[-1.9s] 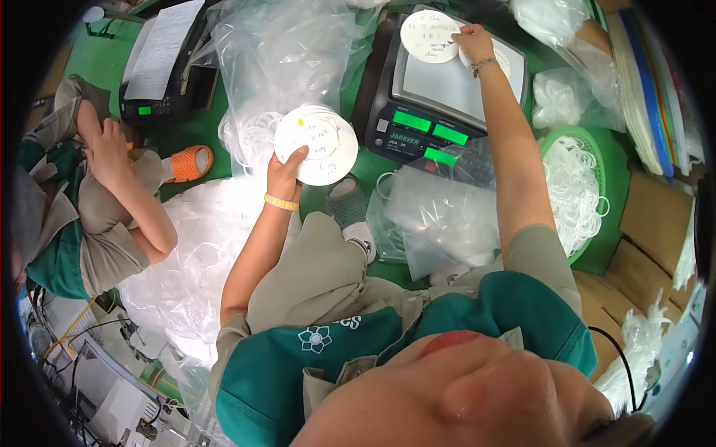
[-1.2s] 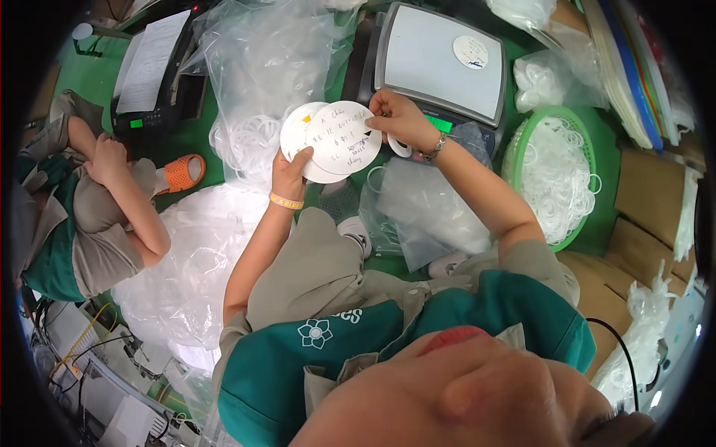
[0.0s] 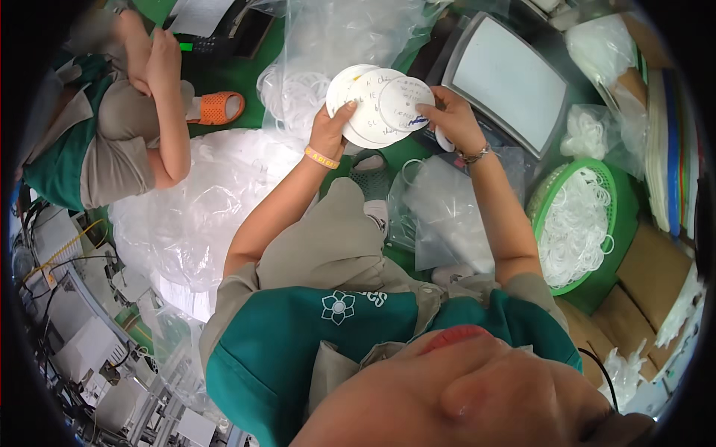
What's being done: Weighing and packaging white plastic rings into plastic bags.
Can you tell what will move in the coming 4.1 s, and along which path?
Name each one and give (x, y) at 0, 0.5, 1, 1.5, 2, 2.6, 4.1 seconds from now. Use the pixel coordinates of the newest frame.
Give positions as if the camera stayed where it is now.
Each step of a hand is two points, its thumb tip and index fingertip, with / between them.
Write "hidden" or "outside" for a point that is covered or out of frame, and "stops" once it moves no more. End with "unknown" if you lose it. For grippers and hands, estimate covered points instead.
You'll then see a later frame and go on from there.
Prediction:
stack of white paper discs: (360, 105) (335, 91) (240, 57) (222, 47) (188, 96) stops
large white disc with handwriting: (378, 106) (341, 91) (240, 56) (220, 45) hidden hidden hidden
small white disc with blue writing: (405, 104) (344, 94) (239, 56) (223, 42) hidden hidden hidden
small stack of white rings: (444, 139) (443, 144) (542, 181) (591, 242) (491, 226) (488, 202) hidden
clear plastic bag: (453, 212) (453, 212) (453, 212) (453, 212) (465, 209) (444, 219) (465, 227)
left hand: (354, 104)/(354, 92) (321, 94)/(319, 81) (226, 74)/(224, 59) (218, 60)/(225, 48) (391, 81)/(395, 69) (419, 163)/(467, 169) (449, 187)/(475, 182)
right hand: (419, 107)/(419, 97) (433, 98)/(424, 96) (545, 177)/(542, 166) (595, 228)/(596, 223) (498, 221)/(491, 212) (479, 183)/(479, 181) (570, 212)/(582, 226)

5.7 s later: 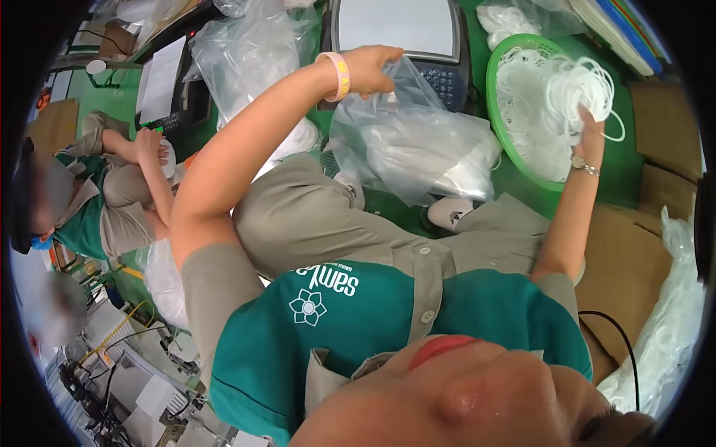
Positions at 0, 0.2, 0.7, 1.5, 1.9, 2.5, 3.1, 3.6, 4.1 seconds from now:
clear plastic bag: (397, 134) (396, 149) (441, 159) (427, 130) (431, 122) (426, 122) (430, 125) (428, 134) (407, 132)
handful of white rings: (580, 95) (465, 84) (446, 99) (415, 127) (424, 121) (416, 123) (417, 124) (411, 135) hidden
handful of white rings: hidden hidden hidden hidden hidden hidden hidden (577, 113) (495, 79)
left hand: (382, 88)/(399, 56) (396, 105)/(410, 62) (393, 143)/(443, 96) (357, 113)/(398, 101) (374, 111)/(412, 97) (365, 114)/(406, 105) (366, 114)/(402, 111) (380, 115)/(412, 84) (428, 103)/(431, 51)
right hand: (577, 108)/(584, 98) (472, 97)/(478, 72) (397, 166)/(391, 155) (562, 127)/(578, 135) (531, 99)/(548, 109) (524, 116)/(536, 114) (516, 122)/(531, 111) (569, 118)/(577, 116) (490, 106)/(491, 85)

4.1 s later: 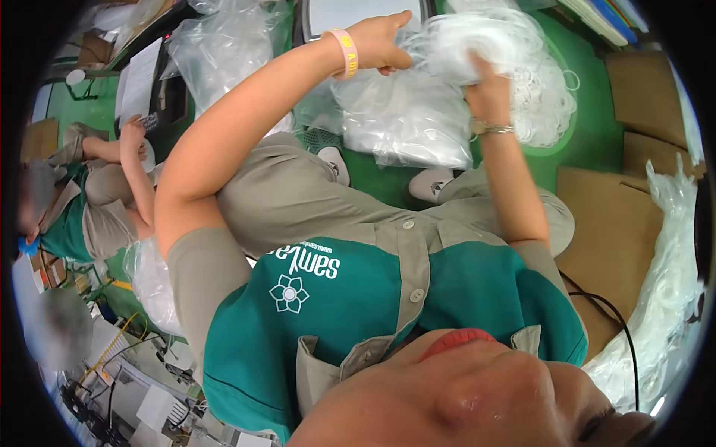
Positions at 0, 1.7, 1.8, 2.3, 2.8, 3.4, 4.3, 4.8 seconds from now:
clear plastic bag: (386, 95) outside outside outside outside outside outside outside
few loose white rings: hidden hidden hidden hidden hidden hidden (614, 80) (395, 25)
left hand: (404, 64)/(405, 21) outside outside unknown
right hand: (467, 73)/(467, 52) (532, 72)/(534, 70) (517, 88)/(534, 91) (502, 82)/(511, 78) (485, 112)/(503, 92) (489, 72)/(479, 60) (574, 29)/(578, 22) outside

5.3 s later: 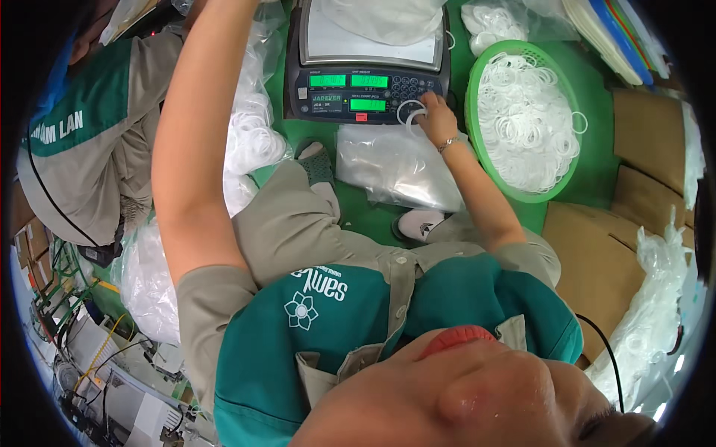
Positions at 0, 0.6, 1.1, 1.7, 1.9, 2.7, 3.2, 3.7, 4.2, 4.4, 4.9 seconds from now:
few loose white rings: (412, 113) (417, 117) (457, 39) (503, 28) hidden hidden hidden hidden hidden hidden hidden
small bunch of white rings: hidden hidden hidden hidden hidden (555, 105) outside outside hidden hidden hidden
right hand: (420, 114)/(427, 103) (436, 116)/(438, 111) (460, 40)/(463, 41) (505, 31)/(509, 27) (514, 79)/(531, 80) (551, 107)/(554, 104) outside outside (494, 124)/(525, 116) (517, 131)/(529, 125) (574, 106)/(577, 104)

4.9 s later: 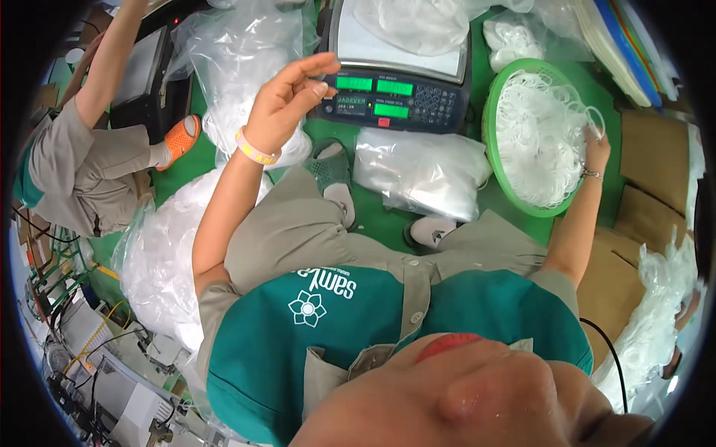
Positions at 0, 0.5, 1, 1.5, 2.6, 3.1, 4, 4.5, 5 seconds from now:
clear plastic bag: (412, 22) (412, 22) (412, 22) (412, 22) (412, 22) (412, 22) (415, 15) (417, 24) (263, 105)
small bunch of white rings: (591, 123) (582, 77) outside hidden hidden hidden hidden hidden hidden
left hand: (323, 87)/(332, 57) (315, 93)/(323, 60) (312, 93)/(322, 63) (324, 93)/(333, 68) (319, 95)/(331, 67) (341, 125)/(356, 99) outside outside (169, 37)/(174, 33)
right hand: (587, 126)/(590, 125) outside outside (515, 137)/(532, 136) (554, 114)/(560, 103) outside (531, 149)/(542, 138) (433, 184)/(436, 165) (431, 177)/(432, 168)

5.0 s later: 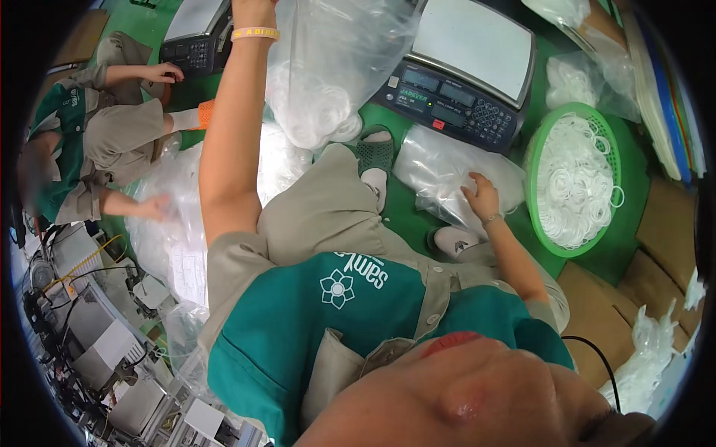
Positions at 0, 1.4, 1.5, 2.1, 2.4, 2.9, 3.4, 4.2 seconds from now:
clear plastic bag: (456, 177) (519, 206) (521, 207) (494, 242) (458, 241) (452, 214) (449, 209) (511, 208)
left hand: outside (520, 142)/(488, 146) (517, 137)/(489, 141) (458, 212)/(457, 201) (433, 198)/(448, 197) (411, 190)/(420, 189) (427, 183)/(404, 182) (463, 155)/(496, 152)
right hand: (467, 189)/(470, 181) (581, 193)/(577, 189) (583, 197)/(579, 194) (519, 256)/(523, 250) (495, 251)/(488, 251) (541, 207)/(569, 211) (544, 190)/(560, 192) (542, 206)/(555, 196)

